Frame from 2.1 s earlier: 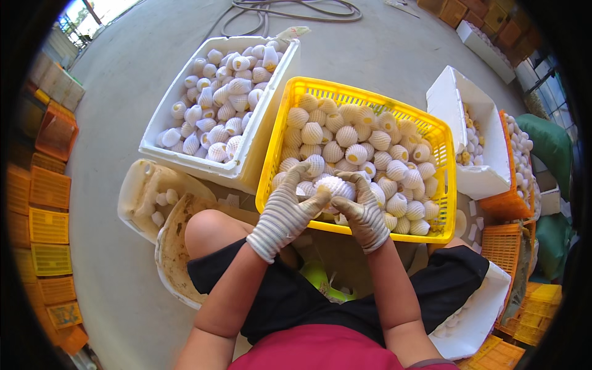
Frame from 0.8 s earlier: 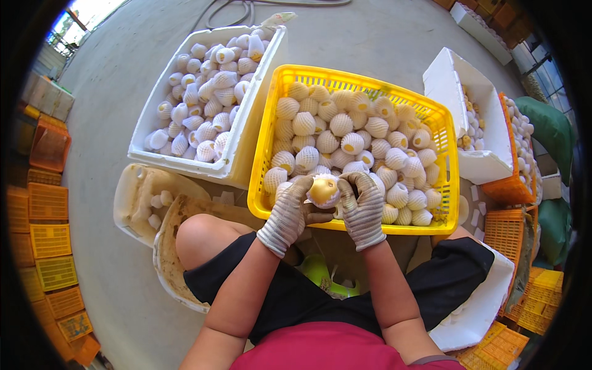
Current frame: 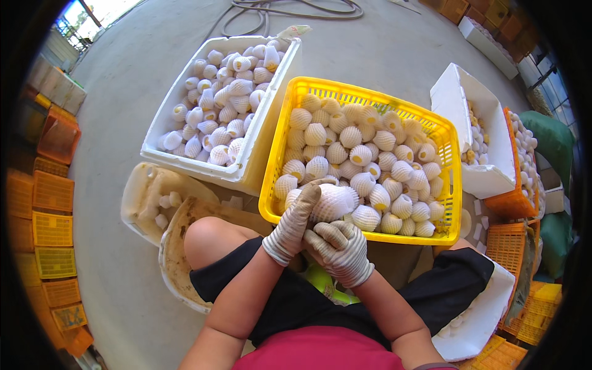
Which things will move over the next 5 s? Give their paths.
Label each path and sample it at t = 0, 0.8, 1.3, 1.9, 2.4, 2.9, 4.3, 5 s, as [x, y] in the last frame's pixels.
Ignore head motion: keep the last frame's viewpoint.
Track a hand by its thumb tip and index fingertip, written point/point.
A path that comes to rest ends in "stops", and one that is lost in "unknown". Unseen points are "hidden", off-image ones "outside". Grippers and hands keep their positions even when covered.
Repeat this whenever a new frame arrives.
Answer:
yellow fruit in white foam net: [331, 202] [199, 275] hidden hidden hidden hidden hidden hidden
yellow fruit in white foam net: hidden [302, 203] [337, 209] [320, 210] [318, 213] [253, 220] hidden hidden
left hand: [315, 183]/[335, 184] [203, 257]/[205, 262] [174, 202]/[171, 195] [313, 209]/[321, 193] [313, 209]/[311, 200] [231, 221]/[246, 199] [330, 222]/[334, 194] [318, 207]/[314, 204]
right hand: [314, 245]/[310, 235] [303, 209]/[299, 188] [355, 207]/[340, 185] [319, 225]/[338, 203] [334, 209]/[337, 207] [331, 202]/[331, 199] [350, 193]/[323, 208] [345, 204]/[344, 204]

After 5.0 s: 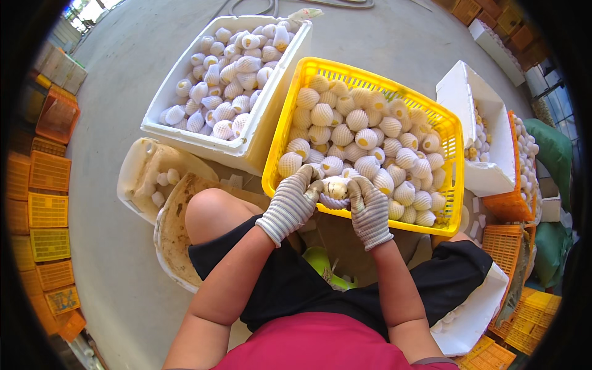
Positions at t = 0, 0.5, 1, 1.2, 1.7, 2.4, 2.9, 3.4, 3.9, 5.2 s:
yellow fruit in white foam net: [335, 191] [332, 189] [306, 187] [169, 170] hidden hidden hidden hidden hidden hidden
left hand: [323, 185]/[319, 182] [338, 195]/[335, 171] [299, 166]/[306, 164] [159, 164]/[167, 155] [202, 226]/[208, 225] [178, 116]/[172, 111] [343, 184]/[340, 153] [339, 173]/[330, 174] [344, 174]/[338, 151] [330, 162]/[322, 157]
right hand: [350, 184]/[349, 184] [353, 174]/[342, 171] [336, 192]/[330, 172] [341, 174]/[348, 158] [332, 179]/[325, 161] [325, 174]/[328, 155] [370, 149]/[335, 153] [349, 178]/[347, 159] [359, 165]/[346, 153] [352, 152]/[332, 149]

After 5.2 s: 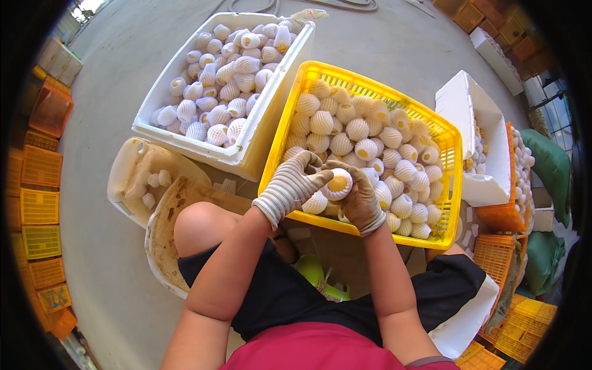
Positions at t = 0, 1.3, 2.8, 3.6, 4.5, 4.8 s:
yellow fruit in white foam net: [337, 183] [331, 173] [202, 125] [214, 97] stops
left hand: [329, 175]/[321, 168] [342, 188]/[330, 151] [218, 124]/[252, 125] [319, 162]/[310, 159] [314, 169]/[314, 168] [310, 169]/[307, 167]
right hand: [353, 166]/[331, 160] [360, 173]/[347, 157] [336, 176]/[335, 166] [345, 159]/[334, 157] [341, 175]/[344, 162] [339, 178]/[343, 162]

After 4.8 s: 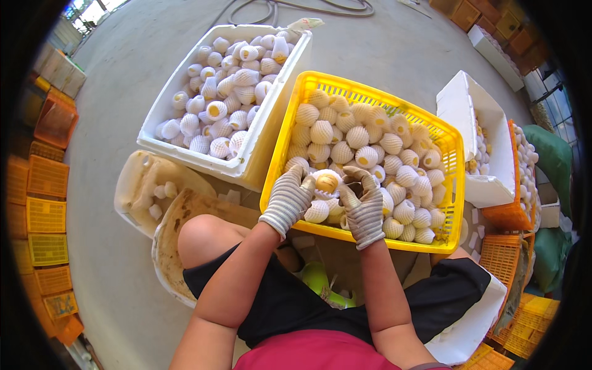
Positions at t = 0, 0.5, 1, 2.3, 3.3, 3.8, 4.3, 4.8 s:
yellow fruit in white foam net: [326, 183] [327, 181] [333, 189] [185, 130] [198, 127] [194, 123] [204, 138] [204, 138]
yellow fruit in white foam net: hidden hidden hidden hidden [323, 184] [317, 204] [333, 189] [338, 207]
left hand: [311, 179]/[308, 177] [335, 186]/[324, 171] [321, 168]/[326, 181] [265, 144]/[270, 142] [211, 138]/[201, 119] [195, 122]/[189, 119] [313, 183]/[299, 173] [327, 196]/[332, 192]
right hand: [339, 187]/[343, 171] [339, 195]/[342, 173] [345, 176]/[326, 171] [303, 170]/[303, 162] [318, 192]/[328, 171] [315, 215]/[322, 190] [340, 188]/[336, 177] [354, 202]/[355, 199]

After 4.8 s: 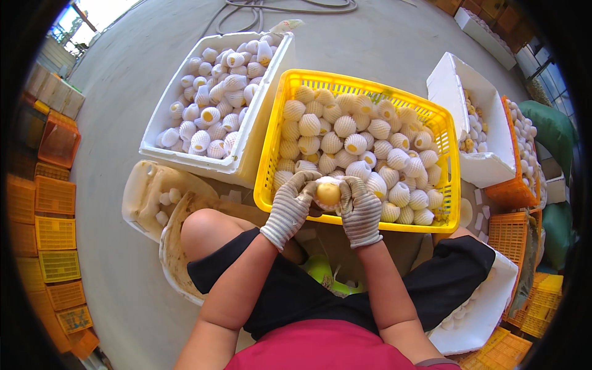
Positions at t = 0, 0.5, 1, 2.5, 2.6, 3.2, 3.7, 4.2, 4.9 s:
yellow fruit in white foam net: [327, 193] [321, 181] [285, 177] hidden hidden hidden hidden hidden hidden
yellow fruit in white foam net: hidden hidden hidden [332, 190] [333, 194] [320, 196] [321, 195] [202, 139] [218, 131]
left hand: [316, 183]/[321, 179] [313, 171]/[325, 170] [260, 148]/[288, 154] [327, 199]/[319, 186] [320, 197]/[315, 190] [303, 189]/[302, 190] [305, 182]/[319, 184] [225, 155]/[253, 154] [289, 170]/[292, 168]
right hand: [343, 187]/[343, 184] [323, 199]/[325, 190] [333, 198]/[337, 191] [334, 199]/[332, 178] [335, 198]/[332, 182] [332, 200]/[329, 183] [355, 179]/[347, 171] [342, 186]/[342, 178] [334, 195]/[342, 160]

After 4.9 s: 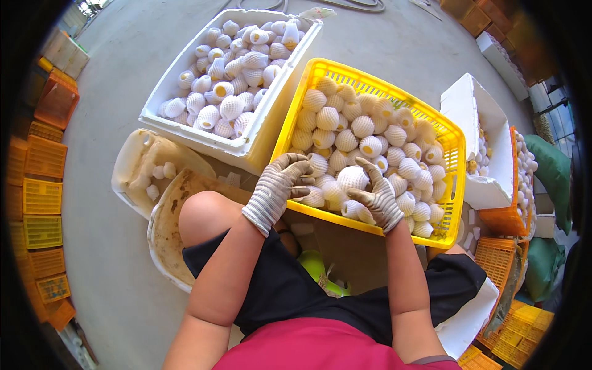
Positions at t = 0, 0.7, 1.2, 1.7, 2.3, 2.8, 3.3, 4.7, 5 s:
yellow fruit in white foam net: [352, 180] [344, 195] [298, 165] hidden hidden hidden hidden hidden hidden
yellow fruit in white foam net: hidden hidden hidden [333, 184] [342, 178] [336, 179] [230, 105] [226, 126] [226, 126]
left hand: [306, 162]/[307, 160] [335, 187]/[331, 185] [310, 182]/[306, 146] [216, 162]/[206, 147] [331, 179]/[326, 172] [322, 174]/[320, 174] [250, 120]/[253, 123] [327, 175]/[322, 180] [322, 170]/[319, 174]
right hand: [347, 195]/[358, 160] [361, 184]/[337, 181] [353, 169]/[345, 162] [332, 183]/[332, 174] [346, 186]/[346, 166] [350, 183]/[347, 176] [336, 175]/[335, 165] [351, 169]/[346, 171] [348, 170]/[346, 171]

